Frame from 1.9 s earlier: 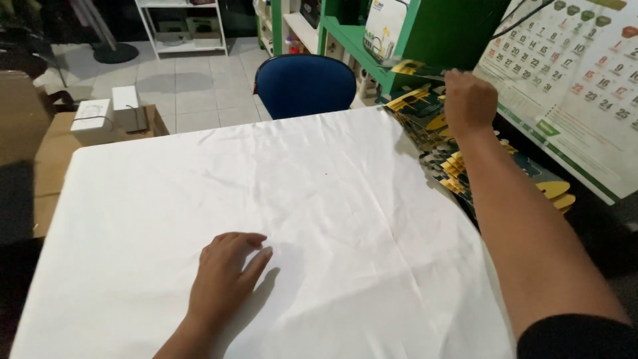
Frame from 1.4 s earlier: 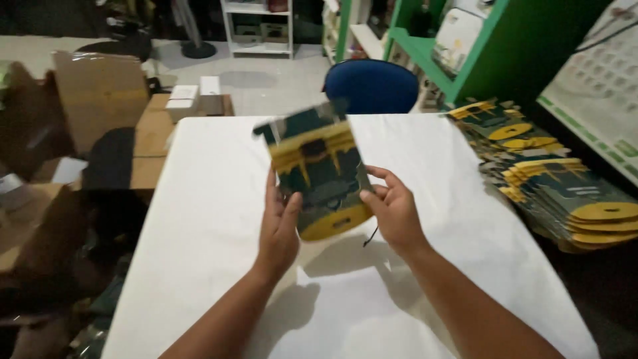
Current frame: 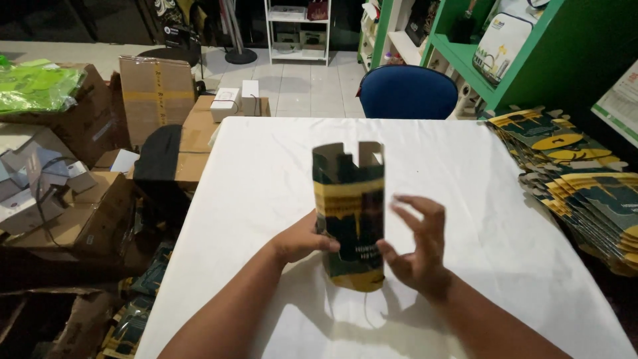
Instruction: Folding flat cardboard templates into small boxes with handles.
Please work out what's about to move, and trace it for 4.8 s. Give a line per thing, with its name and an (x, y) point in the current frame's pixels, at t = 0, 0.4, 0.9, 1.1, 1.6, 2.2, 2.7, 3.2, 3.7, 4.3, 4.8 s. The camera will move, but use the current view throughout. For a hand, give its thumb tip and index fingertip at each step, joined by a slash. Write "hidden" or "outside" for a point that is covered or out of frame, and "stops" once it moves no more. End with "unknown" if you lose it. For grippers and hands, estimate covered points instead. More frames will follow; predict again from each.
green and yellow cardboard box: (350, 217) (365, 249) (382, 224) (382, 224) (377, 228) (386, 227) (386, 229) (384, 230) (384, 232) (383, 239) (386, 240)
left hand: (349, 252)/(362, 213) (347, 289)/(370, 260) (374, 252)/(354, 180) (382, 231)/(386, 209) (370, 221)/(358, 214) (379, 221)/(386, 204) (391, 239)/(394, 217) (397, 242)/(388, 222) (401, 268)/(384, 224) (372, 234)/(376, 235) (381, 235)/(381, 239)
right hand: (381, 245)/(391, 205) (387, 262)/(403, 204) (389, 232)/(400, 204) (392, 231)/(392, 211) (399, 232)/(408, 219) (421, 231)/(446, 201) (418, 229)/(413, 204) (398, 239)/(398, 223) (401, 257)/(394, 250) (397, 247)/(401, 235) (397, 241)/(401, 233)

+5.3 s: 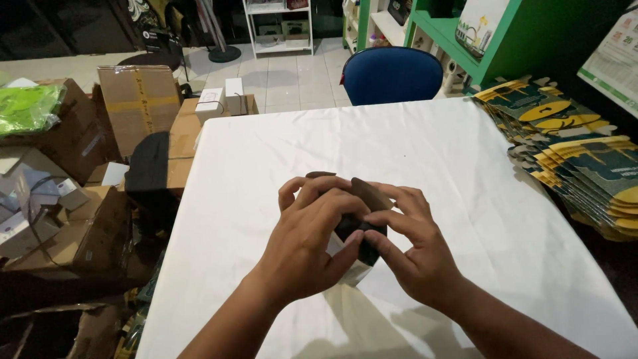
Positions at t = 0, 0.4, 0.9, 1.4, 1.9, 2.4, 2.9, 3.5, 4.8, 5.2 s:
green and yellow cardboard box: (354, 231) (356, 231) (350, 231) (349, 224) (339, 221) (349, 223) (361, 214) (367, 219) (371, 215) (362, 203)
left hand: (360, 231)/(360, 218) (359, 234)/(371, 189) (351, 230)/(367, 170) (353, 216)/(362, 179) (347, 223)/(314, 167) (362, 243)/(363, 211) (369, 240)/(354, 196) (366, 239)/(361, 223) (357, 229)/(361, 214) (349, 219)/(340, 194)
right hand: (369, 233)/(360, 223) (366, 233)/(357, 216) (348, 271)/(366, 210) (355, 239)/(361, 216) (361, 232)/(364, 206) (361, 246)/(367, 233) (365, 223)/(375, 230) (363, 230)/(371, 221) (366, 232)/(373, 230) (372, 221)/(381, 182)

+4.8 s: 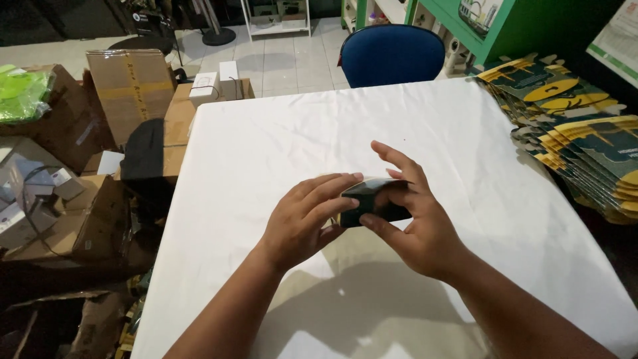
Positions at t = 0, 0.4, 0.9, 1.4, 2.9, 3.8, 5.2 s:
green and yellow cardboard box: (369, 203) (359, 191) (349, 201) (352, 210) (349, 194) (361, 193) (357, 189)
left hand: (355, 217)/(358, 202) (346, 208)/(336, 182) (335, 195)/(320, 164) (366, 251)/(351, 165) (375, 235)/(320, 167) (340, 210)/(326, 186) (372, 222)/(325, 162)
right hand: (363, 222)/(371, 219) (370, 210)/(379, 169) (361, 220)/(372, 190) (364, 227)/(365, 189) (349, 231)/(376, 171) (387, 213)/(409, 186) (427, 137)/(409, 135)

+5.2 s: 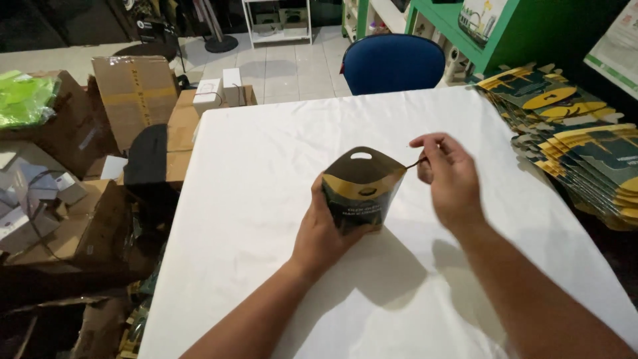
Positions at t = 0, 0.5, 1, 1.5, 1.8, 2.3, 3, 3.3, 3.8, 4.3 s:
green and yellow cardboard box: (360, 196) (355, 199) (359, 198) (358, 201) (356, 202) (353, 203) (354, 207) (352, 209) (355, 209) (358, 211)
left hand: (374, 229)/(328, 170) (370, 228)/(327, 173) (371, 217)/(344, 180) (350, 203)/(359, 185) (349, 201)/(341, 193) (337, 193)/(327, 186) (327, 186)/(338, 190) (320, 187)/(330, 190) (312, 173)/(323, 191) (335, 189)/(334, 189)
right hand: (429, 146)/(411, 145) (373, 153)/(359, 150) (375, 200)/(373, 182) (370, 206)/(367, 182) (373, 201)/(376, 182) (382, 196)/(379, 181) (379, 198)/(371, 190) (380, 201)/(363, 196) (389, 181)/(391, 185) (399, 186)/(393, 197)

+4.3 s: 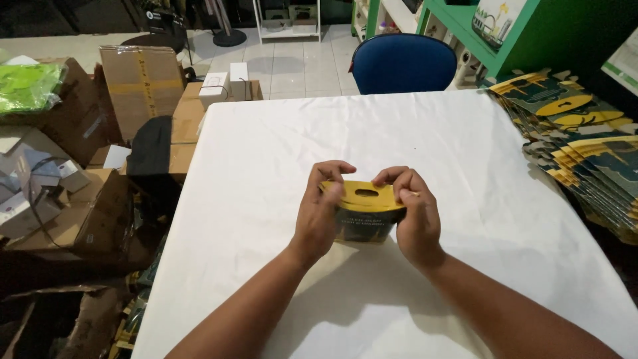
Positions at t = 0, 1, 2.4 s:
green and yellow cardboard box: (364, 212) (365, 217) (342, 193)
left hand: (341, 189)/(340, 189) (374, 227)/(363, 209) (355, 209)/(360, 195)
right hand: (407, 188)/(401, 199) (378, 201)/(376, 201) (384, 221)/(353, 198)

